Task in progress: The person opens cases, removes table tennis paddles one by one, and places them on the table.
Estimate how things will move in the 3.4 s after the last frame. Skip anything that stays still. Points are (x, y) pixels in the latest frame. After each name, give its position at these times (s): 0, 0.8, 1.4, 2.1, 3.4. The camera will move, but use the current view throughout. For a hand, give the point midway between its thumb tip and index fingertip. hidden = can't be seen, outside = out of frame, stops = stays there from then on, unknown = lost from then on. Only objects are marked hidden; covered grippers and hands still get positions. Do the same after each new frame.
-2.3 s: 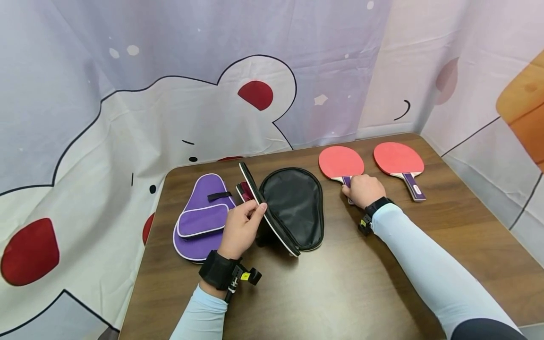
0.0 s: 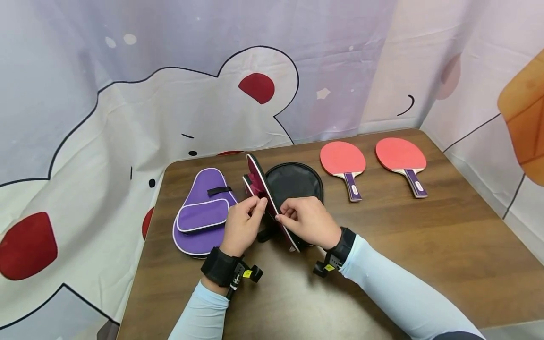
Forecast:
maroon paddle case: (277, 196) (286, 196) (292, 197) stops
purple paddle case: (204, 214) (204, 214) (204, 214) (215, 213) (213, 215)
left hand: (263, 209) (262, 211) (258, 211) (219, 205) (219, 211)
right hand: (280, 218) (303, 206) (320, 203) stops

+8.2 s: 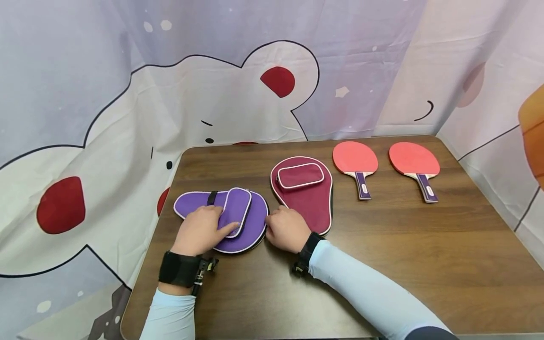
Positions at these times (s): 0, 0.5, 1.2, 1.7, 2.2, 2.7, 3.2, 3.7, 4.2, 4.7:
purple paddle case: (228, 217) (228, 214) (228, 210) (229, 208) (231, 206) (233, 206) (236, 209) (238, 214) (237, 214) (239, 209)
left hand: (229, 222) (220, 220) (223, 216) (224, 213) (225, 212) (227, 214) (231, 217) (238, 222) (242, 229) (249, 218)
right hand: (273, 230) (275, 214) (276, 219) (273, 221) (273, 222) (270, 224) (268, 227) (268, 227) (268, 223) (270, 222)

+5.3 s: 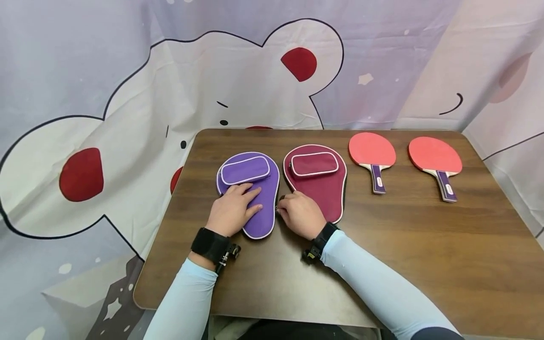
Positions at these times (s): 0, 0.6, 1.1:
right hand: (280, 211) (281, 228) (278, 243)

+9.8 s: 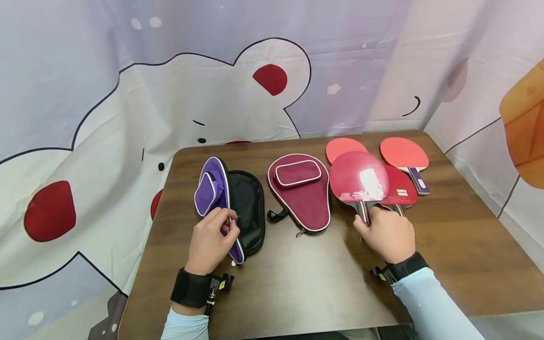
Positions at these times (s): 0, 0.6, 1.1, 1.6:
purple paddle case: (228, 206) (228, 206) (219, 210) (216, 211)
dark red paddle with dark handle: (359, 185) (354, 196) (330, 195) (327, 193)
right hand: (368, 223) (363, 230) (343, 226) (340, 225)

